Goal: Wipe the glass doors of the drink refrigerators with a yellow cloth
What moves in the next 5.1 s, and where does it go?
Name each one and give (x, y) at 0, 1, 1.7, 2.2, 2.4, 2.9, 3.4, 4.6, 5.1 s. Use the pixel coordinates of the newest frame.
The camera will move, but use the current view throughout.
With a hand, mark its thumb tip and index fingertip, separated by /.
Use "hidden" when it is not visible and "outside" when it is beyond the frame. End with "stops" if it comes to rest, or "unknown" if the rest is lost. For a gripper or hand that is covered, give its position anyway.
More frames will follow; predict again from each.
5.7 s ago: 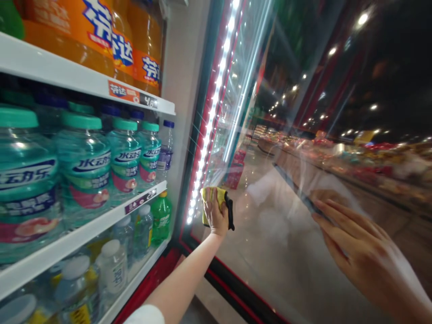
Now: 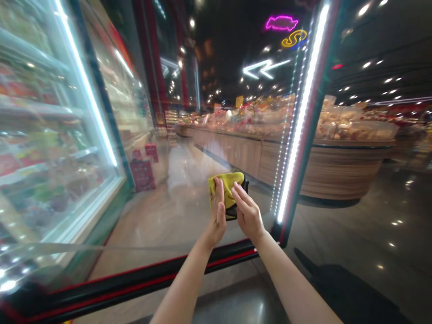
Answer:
yellow cloth with black trim: (227, 194) (256, 198) (271, 194) (272, 200) (270, 199) (263, 209) (246, 212) (187, 203) (167, 199)
left hand: (222, 203)/(220, 181) (206, 216)/(209, 193) (213, 219)/(218, 197) (223, 225)/(233, 204) (222, 225)/(232, 205) (199, 227)/(205, 205) (187, 231)/(190, 205) (159, 238)/(148, 214) (128, 254)/(97, 241)
right hand: (239, 203)/(231, 188) (246, 207)/(242, 196) (262, 197)/(266, 183) (265, 202)/(267, 187) (265, 202)/(267, 188) (254, 214)/(253, 200) (237, 222)/(232, 209) (178, 219)/(169, 205) (161, 218)/(146, 206)

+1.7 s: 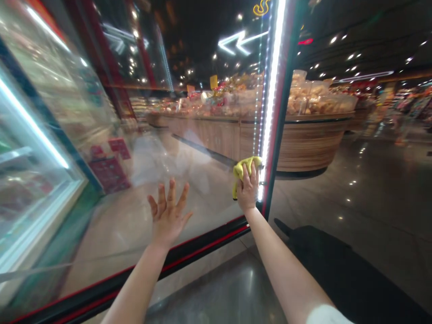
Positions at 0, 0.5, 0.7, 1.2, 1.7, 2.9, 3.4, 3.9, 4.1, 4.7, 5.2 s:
yellow cloth with black trim: (246, 176) (247, 181) (246, 181) (240, 192) (223, 198) (152, 200) (123, 201) (85, 211) (68, 242) (44, 237) outside
left hand: (188, 211)/(187, 188) (200, 216)/(207, 193) (198, 216)/(205, 193) (173, 223)/(174, 199) (160, 229)/(156, 202) (125, 245)/(102, 222) (88, 270)/(31, 268) (92, 269)/(48, 263) (95, 269)/(49, 263) (84, 279)/(46, 267) (62, 291)/(37, 275)
right hand: (238, 181)/(240, 165) (241, 184)/(243, 170) (241, 185)/(243, 170) (232, 198)/(230, 185) (215, 209)/(208, 198) (145, 220)/(128, 207) (119, 223)/(94, 213) (83, 235)/(46, 231) (68, 261)/(23, 272) (38, 259)/outside outside

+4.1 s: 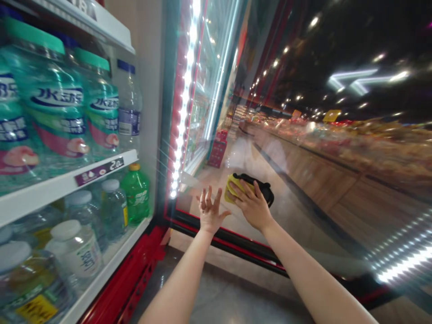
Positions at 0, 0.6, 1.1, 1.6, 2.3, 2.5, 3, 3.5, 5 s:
yellow cloth with black trim: (248, 191) (249, 181) (240, 168) (213, 167) (207, 170) (206, 178) (234, 171) (261, 166) (322, 185)
left hand: (228, 211)/(220, 191) (223, 212)/(221, 193) (217, 211)/(219, 194) (171, 201)/(171, 187) (163, 207)/(165, 192) (168, 206)/(171, 191) (184, 199)/(186, 186) (201, 197)/(204, 182) (251, 198)/(257, 184)
right hand: (241, 200)/(228, 191) (238, 190)/(226, 180) (226, 179)/(213, 169) (202, 179)/(190, 169) (197, 186)/(185, 177) (197, 190)/(185, 180) (222, 185)/(213, 171) (246, 184)/(235, 170) (300, 197)/(299, 181)

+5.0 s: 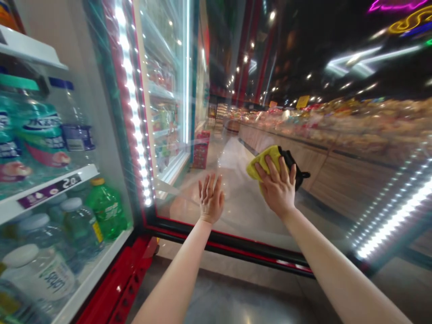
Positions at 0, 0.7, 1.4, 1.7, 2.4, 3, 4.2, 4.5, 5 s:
yellow cloth with black trim: (275, 167) (286, 192) (285, 216) (330, 204) (330, 228) (361, 204) (323, 229) (283, 217) (281, 203)
left hand: (221, 192)/(220, 178) (243, 195)/(248, 182) (258, 199)/(268, 186) (266, 202)/(279, 191) (277, 209)/(293, 199) (288, 218)/(306, 209) (255, 210)/(269, 197) (250, 211)/(263, 197) (235, 204)/(241, 189)
right hand: (260, 182)/(255, 168) (275, 203)/(270, 190) (279, 222)/(268, 211) (310, 209)/(319, 195) (321, 227)/(334, 214) (345, 211)/(358, 196) (309, 214)/(315, 210) (279, 216)/(293, 209) (268, 209)/(271, 195)

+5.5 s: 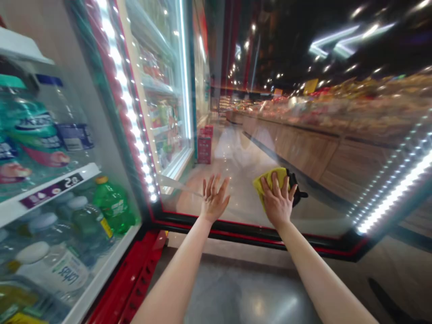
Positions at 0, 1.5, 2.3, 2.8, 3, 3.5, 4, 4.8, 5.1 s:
yellow cloth with black trim: (276, 186) (219, 190) (223, 193) (203, 193) (191, 170) (181, 180) (178, 217) (215, 216) (222, 191)
left hand: (227, 195)/(227, 179) (194, 194)/(187, 180) (184, 201)/(178, 187) (177, 204)/(173, 189) (169, 204)/(163, 190) (154, 218)/(153, 204) (151, 226)/(151, 211) (182, 215)/(179, 200) (184, 208)/(181, 194)
right hand: (263, 195)/(260, 181) (217, 199)/(201, 194) (215, 202)/(201, 195) (195, 201)/(182, 196) (182, 183)/(171, 171) (173, 193)/(162, 184) (171, 222)/(161, 218) (211, 224)/(196, 221) (214, 203)/(202, 193)

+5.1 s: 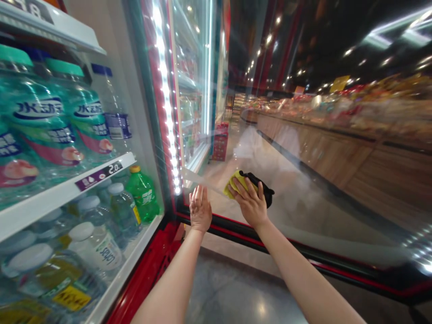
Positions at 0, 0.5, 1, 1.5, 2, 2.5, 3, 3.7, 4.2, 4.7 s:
yellow cloth with black trim: (248, 189) (262, 204) (270, 217) (277, 227) (292, 228) (313, 238) (341, 243) (385, 222) (401, 225) (369, 251)
left hand: (206, 203)/(205, 188) (211, 205)/(213, 190) (228, 208)/(236, 195) (246, 212)/(257, 201) (262, 211)/(273, 201) (284, 215)/(297, 206) (301, 223)/(321, 219) (320, 228)/(349, 228) (326, 233)/(356, 231) (326, 231)/(352, 230)
right hand: (239, 200)/(227, 189) (255, 213)/(242, 207) (263, 221)/(249, 215) (271, 232)/(258, 226) (285, 234)/(272, 228) (305, 241)/(293, 234) (332, 246)/(320, 238) (376, 235)/(370, 217) (383, 231)/(421, 224) (371, 253)/(375, 238)

